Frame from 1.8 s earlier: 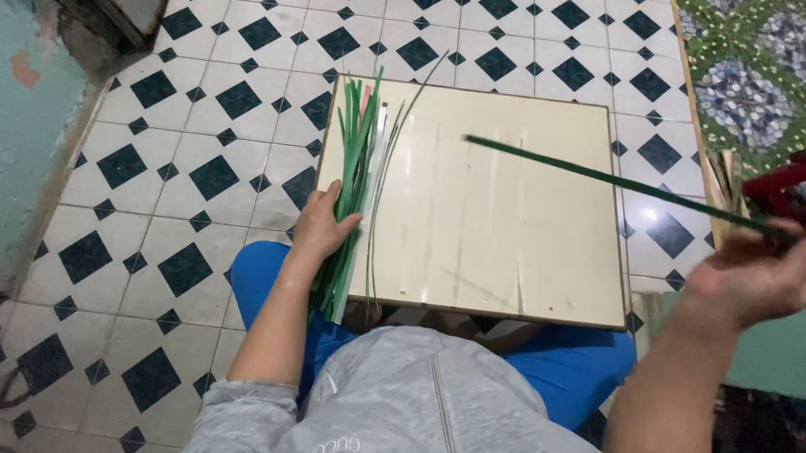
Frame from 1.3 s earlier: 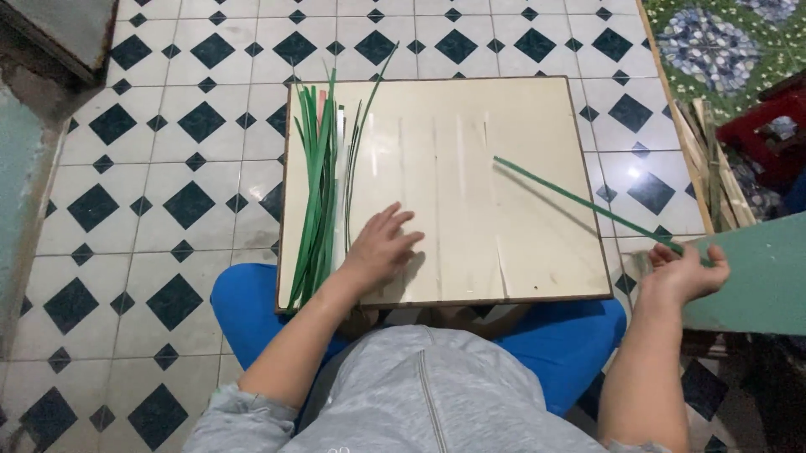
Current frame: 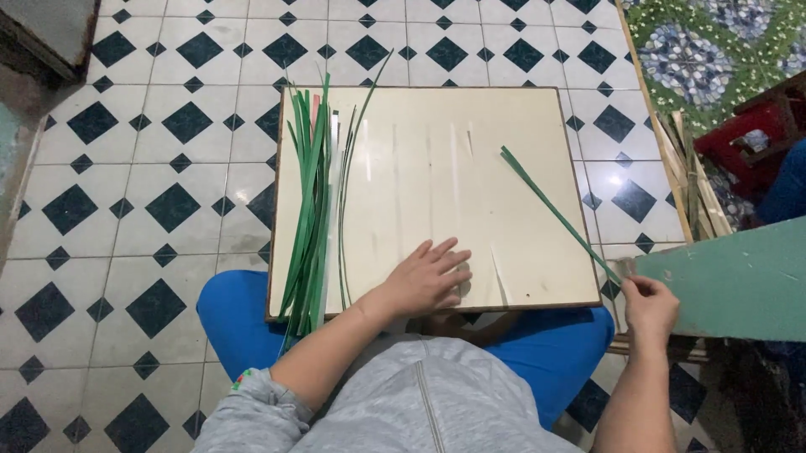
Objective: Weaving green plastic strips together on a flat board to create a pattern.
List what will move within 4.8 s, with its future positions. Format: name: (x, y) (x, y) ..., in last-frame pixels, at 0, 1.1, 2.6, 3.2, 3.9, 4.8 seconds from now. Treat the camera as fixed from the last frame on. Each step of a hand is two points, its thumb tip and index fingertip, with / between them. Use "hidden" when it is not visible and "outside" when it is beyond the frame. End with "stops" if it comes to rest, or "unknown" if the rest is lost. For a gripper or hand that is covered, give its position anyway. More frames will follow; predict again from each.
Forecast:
green plastic strip: (564, 219) (559, 219) (558, 233) (551, 223) (521, 245) (525, 246)
left hand: (459, 304)/(468, 274) (480, 325)/(501, 286) (479, 326)/(500, 286) (481, 327)/(503, 286) (484, 324)/(502, 289) (480, 320)/(504, 290)
right hand: (626, 282)/(627, 281) (585, 260)/(589, 255) (585, 235)/(579, 233) (574, 231)/(570, 226) (547, 248)/(537, 243) (427, 246)/(427, 239)

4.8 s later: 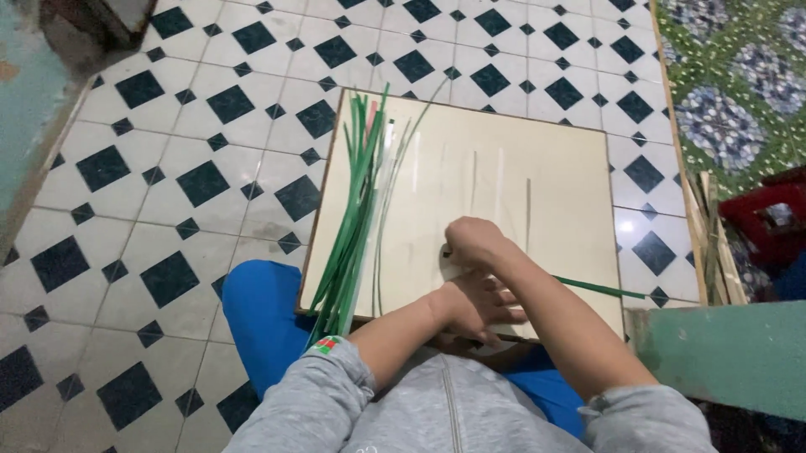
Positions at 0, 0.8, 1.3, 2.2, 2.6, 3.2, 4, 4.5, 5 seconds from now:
green plastic strip: (558, 279) (514, 263) (513, 260) (512, 262) (515, 268) (513, 262) (508, 261) (507, 261) (515, 262)
left hand: (502, 345)/(529, 319) (502, 348)/(523, 317) (511, 352)/(528, 314) (404, 269)/(399, 253) (396, 262)/(395, 244) (406, 280)/(408, 258) (466, 330)/(481, 287) (471, 329)/(478, 281) (430, 285)/(423, 245)
right hand: (458, 263)/(458, 256) (429, 253)/(428, 248) (445, 242)/(441, 231) (440, 259)/(431, 254) (445, 257)/(429, 255) (442, 261)/(428, 258) (538, 268)/(531, 257) (525, 273)/(521, 264) (463, 265)/(452, 248)

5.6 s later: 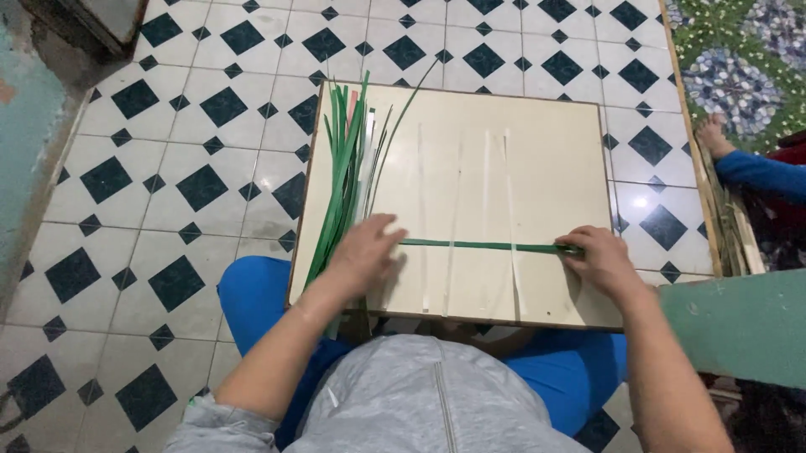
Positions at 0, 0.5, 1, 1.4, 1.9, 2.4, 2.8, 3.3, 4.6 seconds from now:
translucent white plastic strip: (511, 224) (510, 233) (501, 231) (501, 231) (483, 226) (502, 225) (506, 227) (500, 225) (492, 224)
translucent white plastic strip: (402, 210) (402, 210) (402, 210) (401, 212) (413, 218) (413, 218) (413, 218) (413, 218) (429, 212)
left hand: (390, 264)/(404, 236) (497, 338)/(524, 300) (488, 300)/(497, 273) (386, 280)/(383, 260) (378, 280)/(382, 266) (447, 277)/(451, 262) (462, 311)/(478, 267) (465, 319)/(487, 276) (483, 313)/(500, 270)
right hand: (566, 260)/(558, 241) (560, 259)/(549, 250) (558, 263)/(547, 253) (534, 276)/(542, 264) (507, 288)/(511, 271) (507, 287)/(511, 268) (508, 276)/(518, 259) (478, 293)/(492, 260) (476, 289)/(511, 246)

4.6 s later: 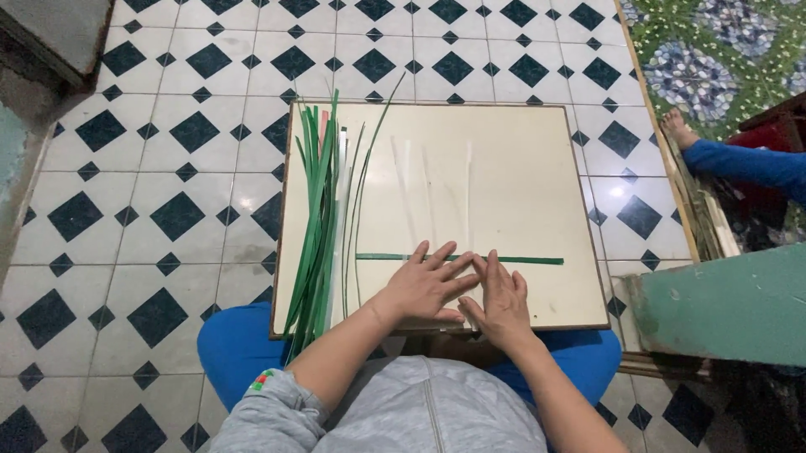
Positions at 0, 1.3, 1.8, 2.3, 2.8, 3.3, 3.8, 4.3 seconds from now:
translucent white plastic strip: (431, 230) (432, 226) (427, 231) (428, 184) (427, 185) (425, 169) (443, 219) (442, 213)
translucent white plastic strip: (412, 230) (413, 227) (413, 227) (411, 183) (415, 183) (416, 166) (428, 219) (429, 214)
left hand: (468, 322)/(482, 277) (466, 321)/(469, 287) (463, 325)/(474, 286) (471, 321)/(453, 294) (469, 319)/(467, 282) (472, 319)/(466, 280) (467, 316)/(476, 276) (463, 314)/(477, 274)
right hand: (460, 298)/(490, 251) (452, 258)/(463, 226) (487, 258)/(482, 248) (404, 219)/(408, 214) (412, 227)/(411, 203) (412, 208)/(403, 182) (413, 170)/(414, 144) (411, 164)/(417, 138)

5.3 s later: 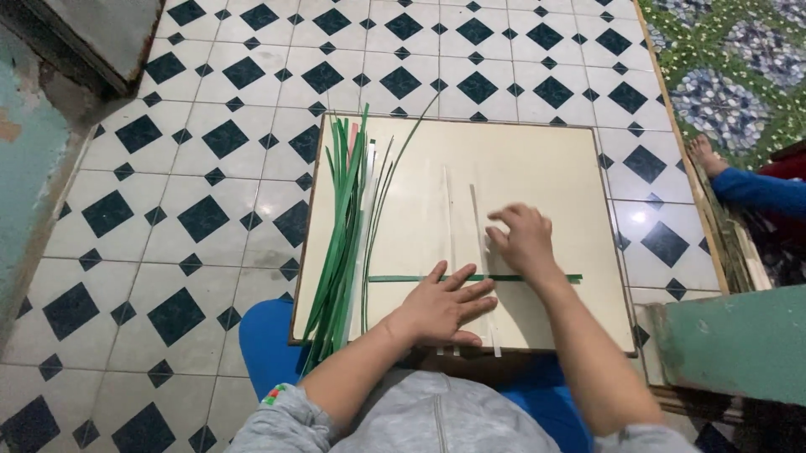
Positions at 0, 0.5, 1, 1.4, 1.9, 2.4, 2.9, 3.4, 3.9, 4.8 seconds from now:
right hand: (490, 227)/(493, 216) (484, 248)/(487, 234) (482, 266)/(481, 269) (490, 283)/(481, 253) (496, 264)/(487, 243) (500, 298)/(494, 274) (501, 332)/(500, 315) (489, 321)/(495, 292) (496, 306)/(489, 268) (486, 314)/(476, 256)

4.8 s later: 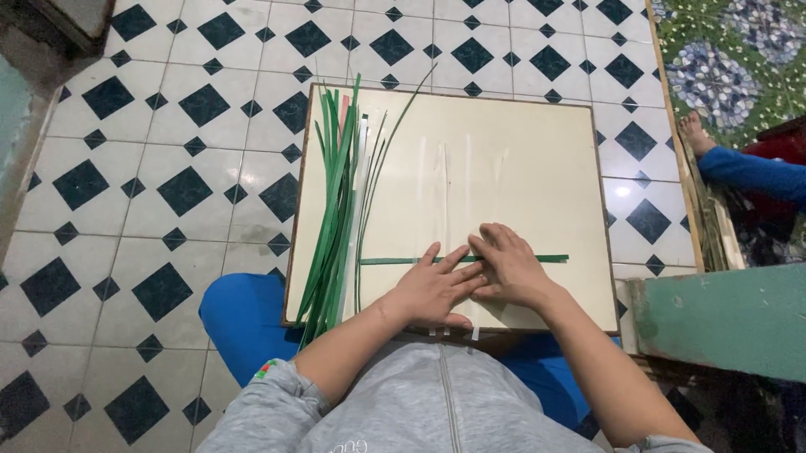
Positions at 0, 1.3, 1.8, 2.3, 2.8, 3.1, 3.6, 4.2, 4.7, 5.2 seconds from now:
left hand: (474, 327)/(487, 278) (477, 326)/(487, 278) (480, 329)/(474, 284) (480, 329)/(476, 284) (479, 321)/(480, 284) (470, 305)/(481, 281) (471, 307)/(482, 281) (464, 304)/(467, 285) (473, 305)/(475, 275) (472, 309)/(475, 278)
right hand: (477, 295)/(469, 237) (475, 296)/(471, 230) (440, 267)/(434, 230) (439, 270)/(440, 228) (460, 247)/(463, 205) (471, 299)/(466, 289) (477, 283)/(483, 248) (431, 251)/(440, 213) (416, 269)/(426, 228) (423, 271)/(426, 229)

